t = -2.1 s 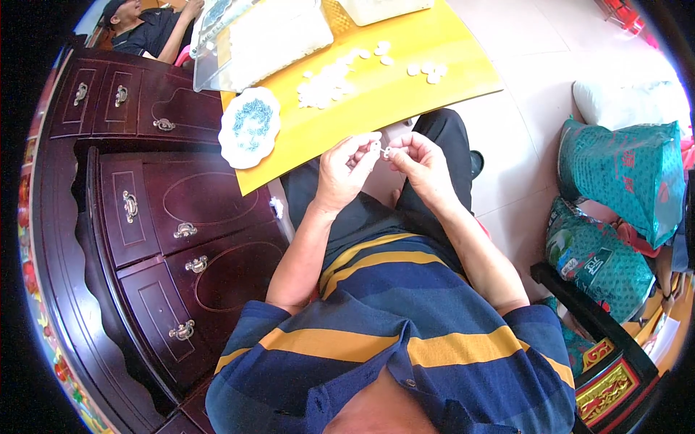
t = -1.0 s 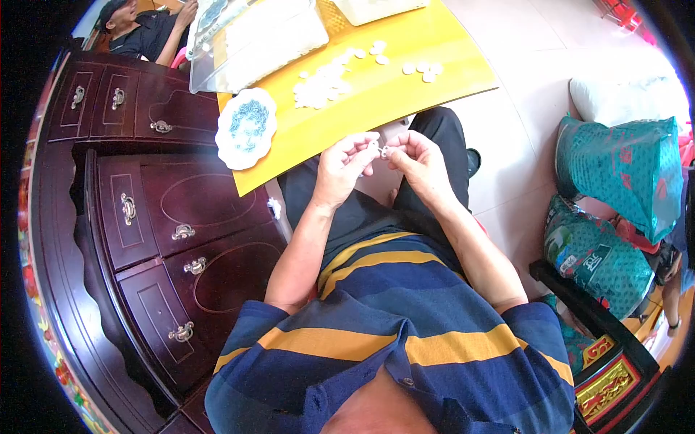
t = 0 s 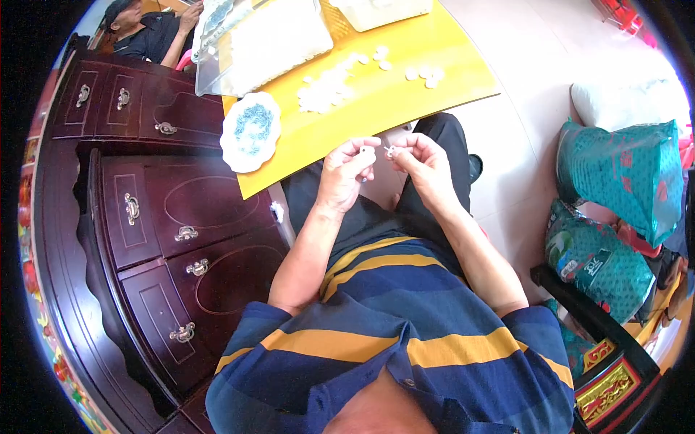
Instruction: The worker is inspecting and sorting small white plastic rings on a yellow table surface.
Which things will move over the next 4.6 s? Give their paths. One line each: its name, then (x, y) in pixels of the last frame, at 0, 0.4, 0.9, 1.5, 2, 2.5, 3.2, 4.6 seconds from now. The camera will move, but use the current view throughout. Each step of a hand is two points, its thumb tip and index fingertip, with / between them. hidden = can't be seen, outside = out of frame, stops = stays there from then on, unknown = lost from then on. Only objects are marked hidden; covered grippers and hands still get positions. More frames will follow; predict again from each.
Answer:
white plastic piece with metal pins: (390, 152) (390, 152) (389, 152) (397, 147) (400, 141) (406, 139) (391, 148) (389, 149)
small white plastic ring: (367, 152) (372, 151) hidden hidden hidden (361, 182) stops
small white plastic cap: hidden hidden hidden hidden (416, 185) (424, 184) (379, 141) hidden
left hand: (369, 152)/(376, 143) (370, 152)/(378, 143) (360, 148)/(368, 143) (385, 164)/(387, 152) (411, 182)/(418, 175) (422, 185)/(424, 177) (377, 144)/(375, 136) (396, 160)/(391, 136)
right hand: (395, 150)/(393, 147) (395, 152)/(393, 148) (393, 150)/(391, 147) (402, 145)/(400, 139) (409, 141)/(407, 137) (414, 140)/(413, 136) (396, 148)/(394, 143) (395, 147)/(389, 149)

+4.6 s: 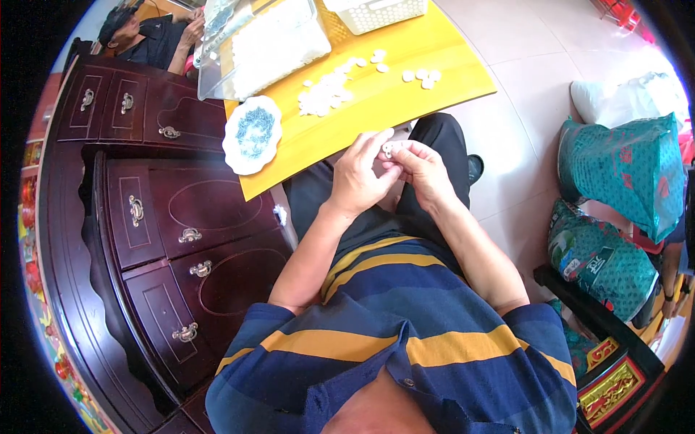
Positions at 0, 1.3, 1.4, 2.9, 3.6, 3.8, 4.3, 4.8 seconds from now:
white plastic piece with metal pins: (388, 150) (385, 157) (384, 154) hidden (456, 136) outside hidden hidden
left hand: (395, 161)/(389, 138) (387, 161)/(385, 150) (385, 162)/(383, 150) (451, 123)/(453, 100) (420, 160)/(424, 144) (407, 177)/(410, 169) (398, 195)/(393, 195) unknown
right hand: (394, 148)/(388, 150) (392, 152)/(385, 155) (394, 150)/(387, 153) (451, 110)/(433, 104) (458, 110)/(450, 111) outside (430, 44)/(439, 34) (433, 66)/(438, 54)

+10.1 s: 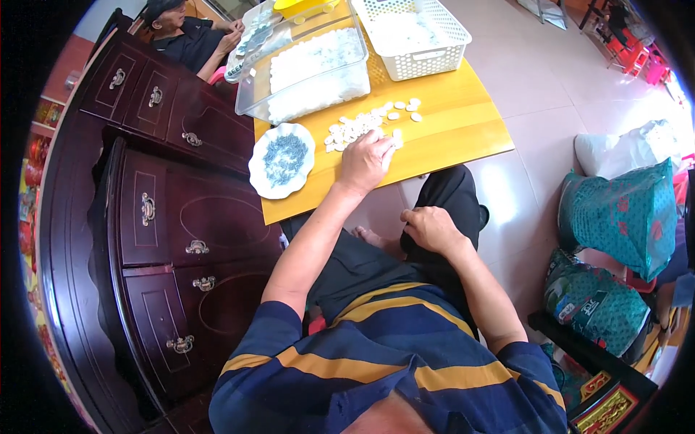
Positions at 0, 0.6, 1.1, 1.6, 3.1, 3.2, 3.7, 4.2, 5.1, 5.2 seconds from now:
white plastic piece with metal pins: hidden hidden hidden hidden (384, 155) (386, 157) hidden hidden (422, 184) (419, 187)
left hand: (393, 148)/(394, 144) (393, 151)/(395, 142) (391, 151)/(391, 144) (386, 161)/(386, 149) (379, 166)/(378, 155) (378, 172)/(378, 165) (370, 182)/(371, 179) (378, 182)/(381, 180) (407, 186)/(407, 186) (407, 186)/(407, 186)
right hand: (410, 225)/(410, 221) (410, 160)/(414, 151) (400, 145)/(402, 140) (407, 139)/(411, 139) (385, 154)/(390, 164) (385, 161)/(386, 175) (389, 155)/(394, 148) (404, 173)/(405, 172) (426, 182)/(421, 185) (423, 184)/(419, 187)

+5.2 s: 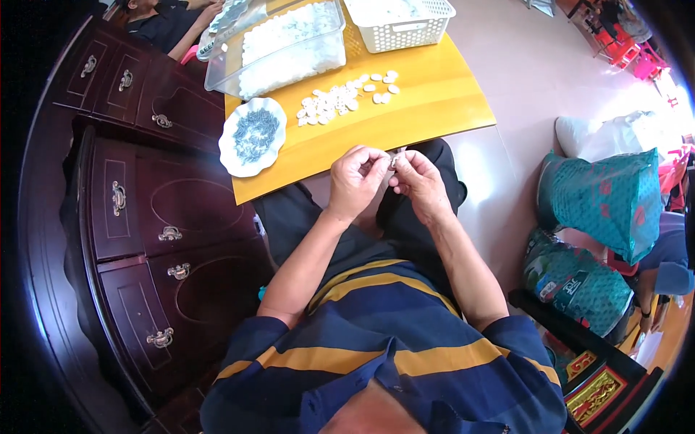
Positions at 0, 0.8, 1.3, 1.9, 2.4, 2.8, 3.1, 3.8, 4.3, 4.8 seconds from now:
white plastic piece with metal pins: (395, 161) (393, 163) (399, 157) (408, 151) (413, 149) (405, 154) (400, 155) (403, 154) (416, 146) (403, 157)
small white plastic cap: hidden hidden hidden hidden hidden hidden hidden hidden (424, 197) (384, 156)
left hand: (383, 160)/(383, 160) (385, 161)/(384, 162) (386, 151)/(386, 146) (377, 109)/(373, 100) (372, 121)/(373, 119) (372, 143)/(374, 132) (374, 147)/(374, 135) (380, 156)/(387, 150) (422, 198)/(425, 191) (385, 157)/(387, 156)
right hand: (400, 158)/(396, 161) (397, 159)/(393, 164) (405, 154)/(401, 155) (413, 148)/(408, 141) (417, 147)/(413, 141) (410, 151)/(406, 145) (405, 154)/(401, 147) (409, 152)/(405, 145) (420, 151)/(416, 144) (408, 154)/(404, 148)

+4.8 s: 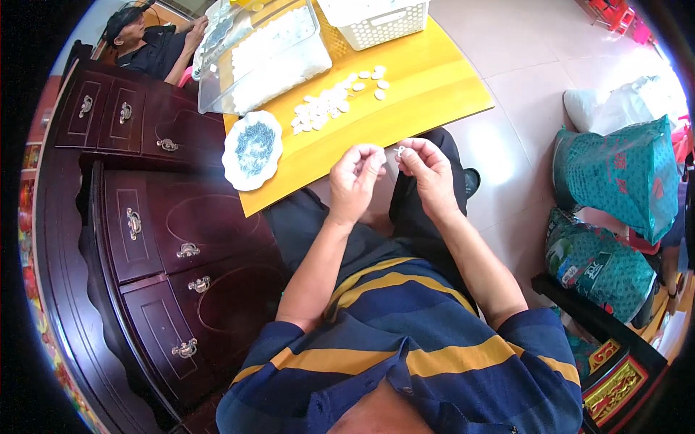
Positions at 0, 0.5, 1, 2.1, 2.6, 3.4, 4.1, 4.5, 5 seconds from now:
white plastic piece with metal pins: (400, 153) (391, 159) (390, 160) (386, 159) (386, 163) (386, 160) (394, 162) (414, 142) (421, 95)
left hand: (380, 156)/(383, 154) (374, 156)/(379, 148) (377, 156)/(379, 150) (390, 168)/(390, 148) (391, 169)/(391, 154) (388, 166)/(389, 157) (392, 163)/(393, 156) (385, 145)/(376, 125) (370, 110)/(356, 91)
right hand: (405, 150)/(400, 143) (395, 158)/(393, 153) (395, 159)/(393, 154) (394, 157)/(389, 160) (396, 158)/(390, 162) (395, 160)/(387, 163) (399, 159)/(393, 163) (422, 137)/(414, 145) (424, 86)/(431, 91)

